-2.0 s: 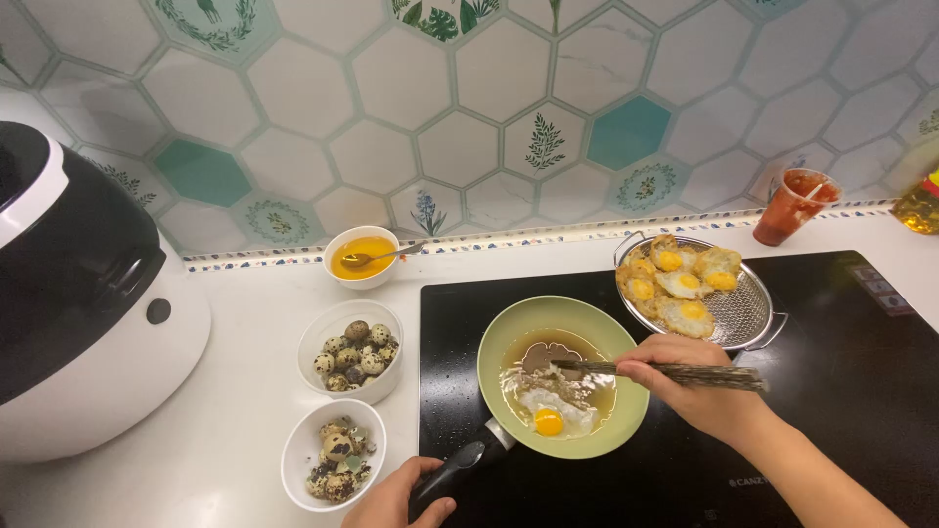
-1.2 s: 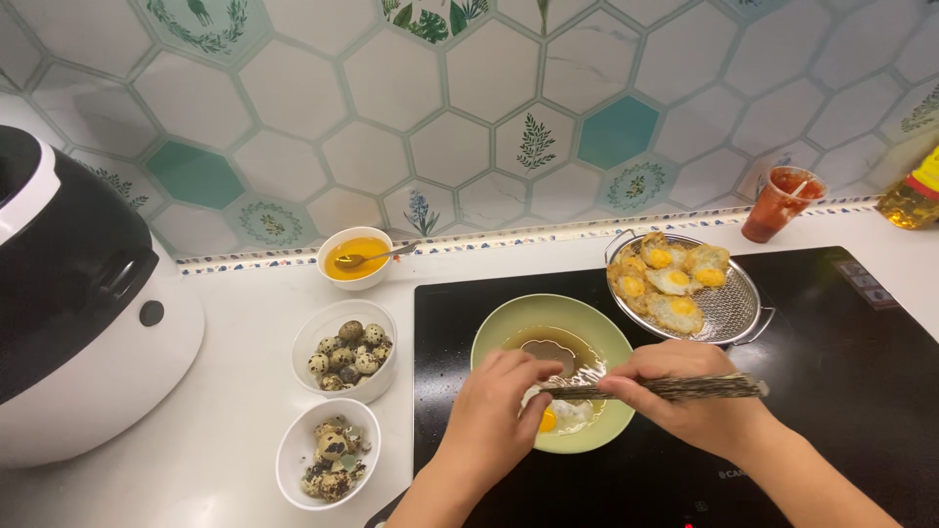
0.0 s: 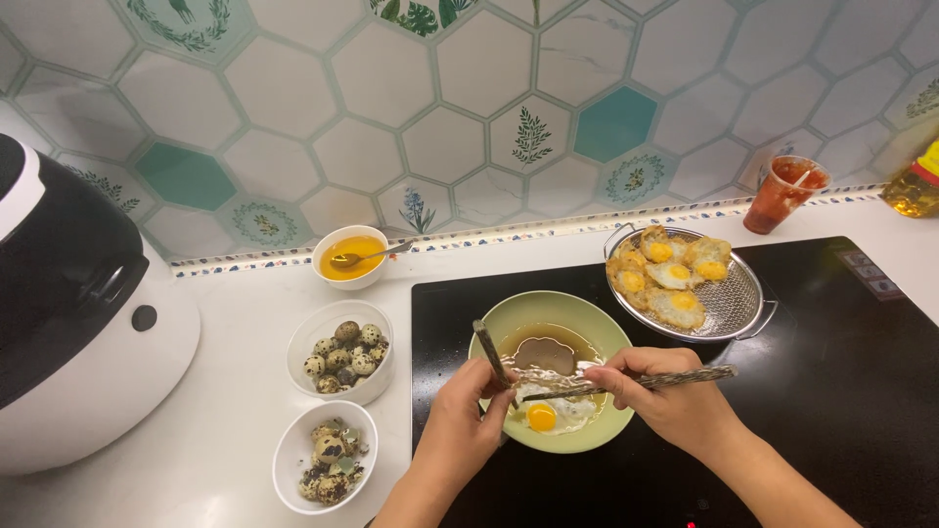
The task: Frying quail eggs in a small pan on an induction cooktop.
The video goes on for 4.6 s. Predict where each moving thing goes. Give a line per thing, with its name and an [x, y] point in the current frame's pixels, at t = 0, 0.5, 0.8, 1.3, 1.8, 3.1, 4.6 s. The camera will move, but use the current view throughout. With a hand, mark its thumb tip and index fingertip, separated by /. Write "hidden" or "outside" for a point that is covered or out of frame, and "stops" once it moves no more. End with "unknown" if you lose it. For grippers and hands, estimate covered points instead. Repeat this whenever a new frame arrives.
dark patterned chopstick: [496, 364] [481, 370] [486, 375] [491, 374] [483, 378] [464, 380] [467, 385]
left hand: [509, 395]/[507, 380] [503, 392]/[501, 375] [510, 398]/[505, 382] [507, 398]/[504, 380] [502, 398]/[498, 380] [484, 400]/[492, 389] [487, 406]/[495, 395]
right hand: [596, 376]/[596, 381] [589, 388]/[593, 393] [591, 388]/[595, 394] [612, 381]/[610, 391] [595, 391]/[598, 399] [615, 363]/[607, 380] [607, 369]/[601, 387]

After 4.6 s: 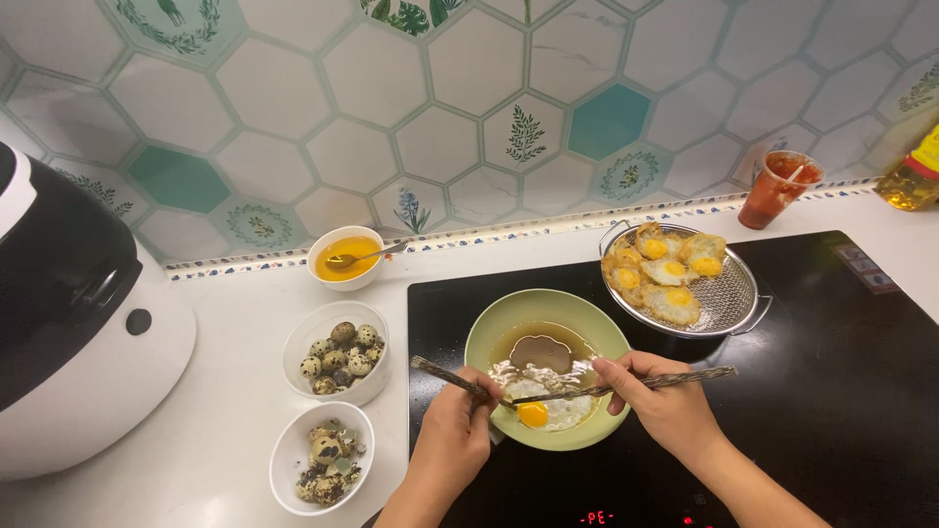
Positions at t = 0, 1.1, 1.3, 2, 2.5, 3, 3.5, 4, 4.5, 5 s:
dark patterned chopstick: [464, 384] [451, 380] [449, 382] [451, 381] [457, 375] [459, 377] [457, 374] [446, 370] [459, 374] [463, 368]
dark patterned chopstick: [624, 386] [628, 382] [628, 382] [635, 381] [627, 380] [629, 378] [630, 380] [641, 378] [634, 374] [634, 374]
left hand: [484, 405]/[492, 394] [478, 399]/[484, 390] [475, 399]/[480, 389] [475, 399]/[481, 388] [482, 391]/[489, 381] [484, 393]/[492, 384] [485, 392]/[491, 382] [477, 383]/[481, 376] [487, 390]/[493, 380] [488, 387]/[495, 376]
right hand: [604, 367]/[598, 385] [607, 365]/[599, 380] [607, 365]/[601, 381] [615, 360]/[607, 377] [609, 360]/[602, 375] [610, 357]/[604, 376] [611, 359]/[605, 376] [623, 356]/[615, 377] [618, 355]/[609, 373] [616, 355]/[608, 373]

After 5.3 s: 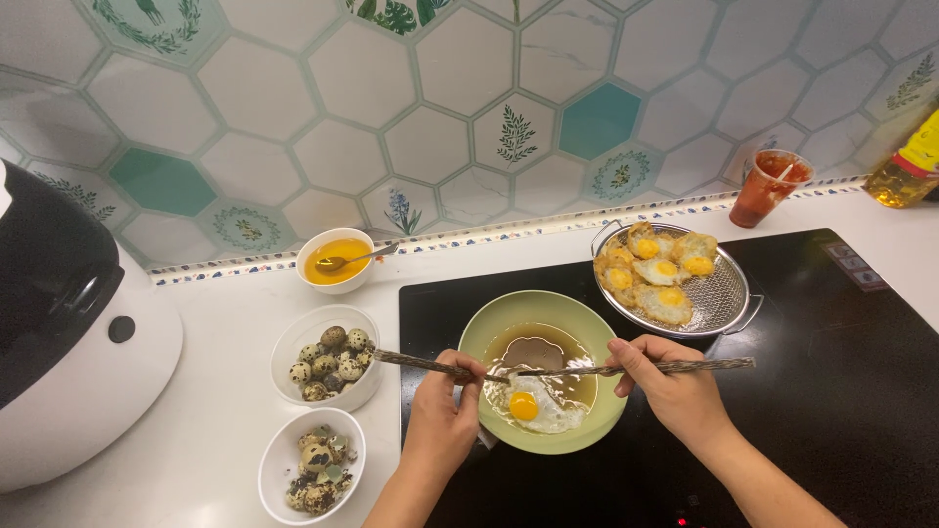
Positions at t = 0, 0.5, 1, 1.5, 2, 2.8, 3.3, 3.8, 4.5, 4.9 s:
dark patterned chopstick: [440, 367] [591, 372] [689, 337] [723, 355] [635, 356] [703, 375] [738, 376] [696, 390] [714, 387] [709, 392]
dark patterned chopstick: [635, 368] [629, 407] [685, 344] [722, 362] [635, 363] [708, 382] [735, 387] [694, 398] [715, 395] [709, 401]
left hand: [475, 381]/[478, 372] [518, 387]/[546, 364] outside outside [418, 500]/[413, 466] [437, 506]/[426, 463] stops
right hand: [617, 348]/[609, 366] [569, 419]/[573, 368] [672, 320]/[651, 328] [721, 325]/[678, 342] [615, 340]/[603, 356] [692, 353]/[674, 369] [753, 334]/[706, 371] [673, 379]/[660, 378] [698, 364]/[678, 370] [680, 380]/[671, 377]

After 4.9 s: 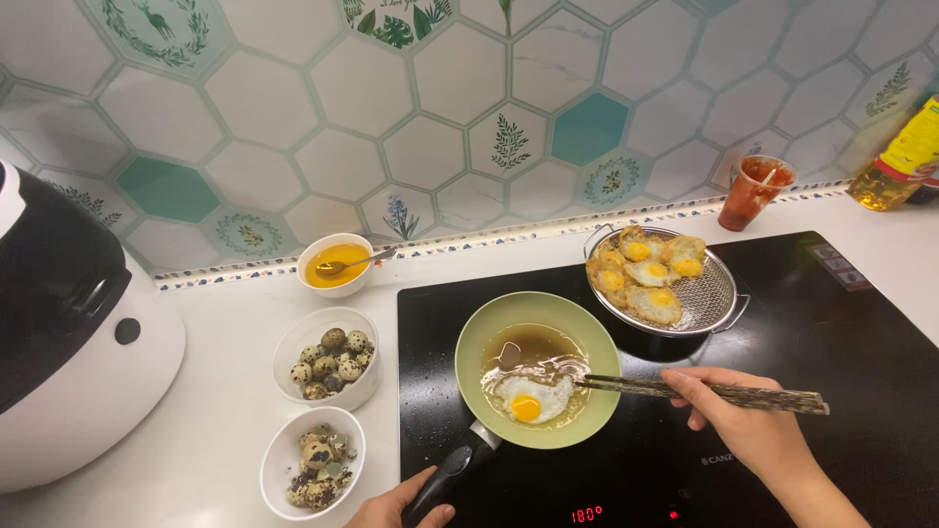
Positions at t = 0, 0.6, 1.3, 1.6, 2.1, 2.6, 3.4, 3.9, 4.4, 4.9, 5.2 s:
dark patterned chopstick: [703, 387] [698, 382] [695, 385] [675, 397] [698, 375] [697, 376] [691, 367] [678, 370] [673, 367] stops
dark patterned chopstick: [703, 396] [696, 390] [697, 393] [678, 406] [698, 383] [698, 385] [688, 376] [674, 379] [669, 376] stops
fried quail egg: [533, 399] [533, 399] [533, 399] [533, 399] [549, 391] stops
right hand: [675, 377]/[666, 374] [676, 369]/[663, 370] [679, 369]/[660, 375] [657, 389]/[639, 390] [677, 366]/[664, 362] [682, 359]/[665, 364] [664, 362]/[655, 352] [653, 368]/[645, 358] [651, 359]/[641, 358] [645, 364]/[637, 348] [650, 355]/[638, 368]

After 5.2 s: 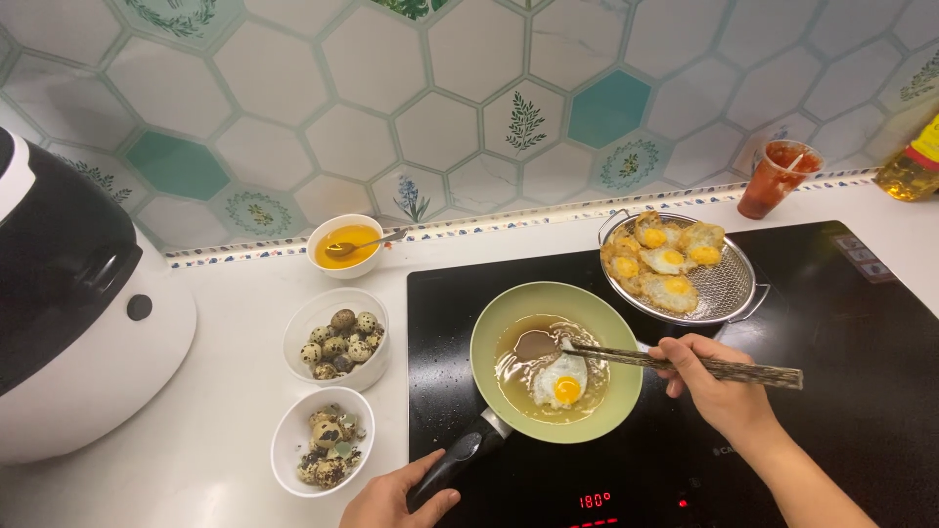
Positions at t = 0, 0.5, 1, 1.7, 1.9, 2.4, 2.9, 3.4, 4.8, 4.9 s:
dark patterned chopstick: [685, 359] [716, 347] [743, 342] [616, 370] [584, 348] [539, 332] [455, 331] [457, 343] [680, 349] [711, 360]
dark patterned chopstick: [682, 368] [713, 354] [740, 351] [611, 379] [581, 357] [562, 331] [604, 326] [619, 336] [701, 362] [719, 368]
fried quail egg: [562, 378] [566, 371] [564, 330] [535, 385] [535, 386] [533, 388] [532, 384] [542, 395] stops
left hand: [450, 498]/[439, 446] [449, 498]/[440, 448] [448, 499]/[439, 449] [452, 501]/[441, 446] [461, 468]/[444, 412] [517, 360]/[525, 346] [466, 345]/[470, 333] [474, 358]/[480, 349] [458, 464]/[453, 412] [451, 513]/[437, 448]
right hand: [667, 344]/[654, 357] [725, 312]/[685, 343] [728, 308]/[695, 332] [579, 381]/[573, 367] [552, 354]/[552, 351] [512, 357]/[524, 327] [588, 299]/[591, 325] [613, 307]/[607, 334] [688, 336]/[672, 340] [735, 331]/[705, 351]

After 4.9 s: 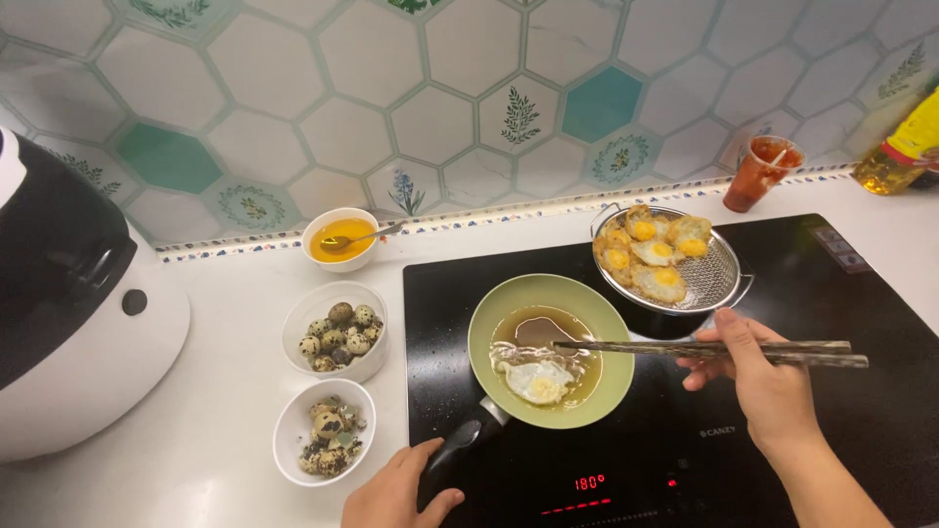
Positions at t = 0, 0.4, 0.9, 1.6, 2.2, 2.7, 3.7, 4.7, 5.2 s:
dark patterned chopstick: [704, 346] [719, 362] [636, 392] [649, 392] [701, 382] [704, 384] [708, 375] [708, 392] [701, 395]
dark patterned chopstick: [712, 353] [728, 370] [643, 399] [649, 402] [699, 390] [703, 394] [705, 384] [704, 400] [698, 404]
left hand: [453, 498]/[437, 435] [456, 480]/[445, 441] [466, 477]/[448, 438] [452, 478]/[444, 439] stops
right hand: [727, 318]/[698, 337] [749, 333]/[704, 349] [640, 377]/[619, 385] [638, 381]/[629, 385] [713, 351]/[680, 373] [704, 357]/[681, 377] [720, 348]/[687, 361] [713, 372]/[689, 365] [704, 375]/[681, 370]

